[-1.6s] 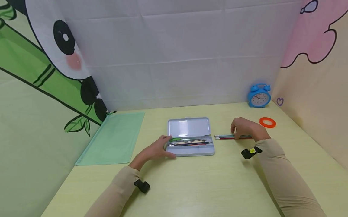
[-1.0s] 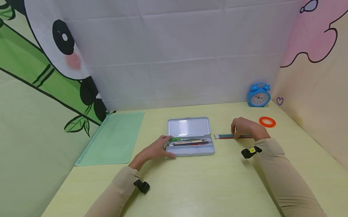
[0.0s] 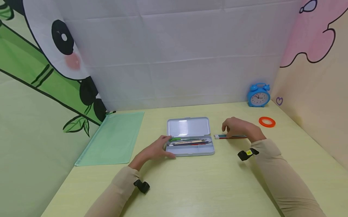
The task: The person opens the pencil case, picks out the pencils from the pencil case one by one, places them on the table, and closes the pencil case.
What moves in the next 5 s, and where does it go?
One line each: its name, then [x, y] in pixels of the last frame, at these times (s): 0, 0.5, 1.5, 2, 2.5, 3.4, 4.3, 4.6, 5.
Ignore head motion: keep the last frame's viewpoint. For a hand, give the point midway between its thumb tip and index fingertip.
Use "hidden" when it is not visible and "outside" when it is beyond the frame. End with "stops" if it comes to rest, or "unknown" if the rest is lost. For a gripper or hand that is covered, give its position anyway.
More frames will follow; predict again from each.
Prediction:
right hand: [219, 134] [206, 134] [197, 138] [197, 139] [200, 140] [195, 138] [196, 137] [198, 136] [202, 137]

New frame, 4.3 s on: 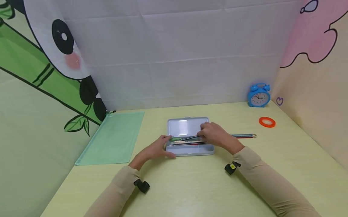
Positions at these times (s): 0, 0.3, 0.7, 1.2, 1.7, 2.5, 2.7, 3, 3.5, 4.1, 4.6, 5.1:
black pencil: [192, 137] [193, 137] [195, 138] [195, 137] [207, 129] [221, 131] [221, 132] [219, 130] [229, 132] [234, 137] stops
right hand: [195, 137] [197, 136] [201, 137] [205, 138] [210, 134] [221, 133] [221, 134] [219, 132] [228, 135] [233, 139] stops

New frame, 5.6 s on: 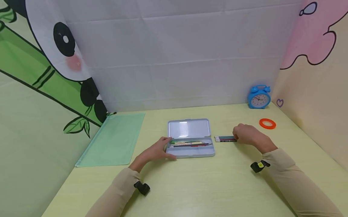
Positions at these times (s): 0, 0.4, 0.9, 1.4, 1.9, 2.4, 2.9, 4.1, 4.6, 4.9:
right hand: [231, 140] [230, 140] [230, 140] [229, 140] [230, 140] [219, 137] [205, 143] [196, 143] stops

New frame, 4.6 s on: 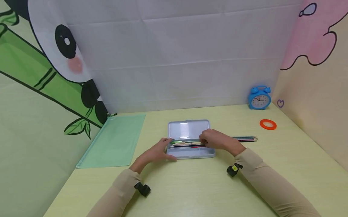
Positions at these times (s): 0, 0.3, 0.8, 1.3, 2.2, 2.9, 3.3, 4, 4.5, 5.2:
black pencil: [190, 146] [190, 145] [191, 143] [192, 141] [193, 140] [199, 134] [210, 131] [227, 137] [234, 141] [238, 143]
right hand: [199, 144] [199, 144] [196, 144] [193, 143] [194, 139] [204, 134] [213, 133] [228, 138] [232, 141] [238, 143]

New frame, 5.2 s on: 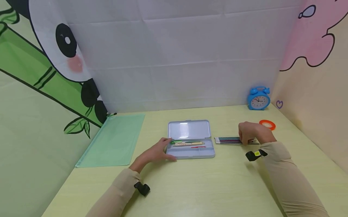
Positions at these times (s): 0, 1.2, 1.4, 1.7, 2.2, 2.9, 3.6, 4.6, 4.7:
right hand: [238, 143] [237, 143] [236, 142] [235, 141] [236, 141] [225, 134] [207, 129] [205, 121] [204, 121]

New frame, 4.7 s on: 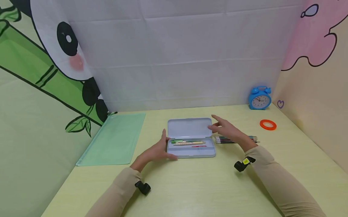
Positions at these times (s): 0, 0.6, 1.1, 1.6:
pale lavender pencil case: [191, 139] [191, 142] [191, 146] [191, 147]
right hand: [205, 121] [205, 125] [205, 142] [205, 148]

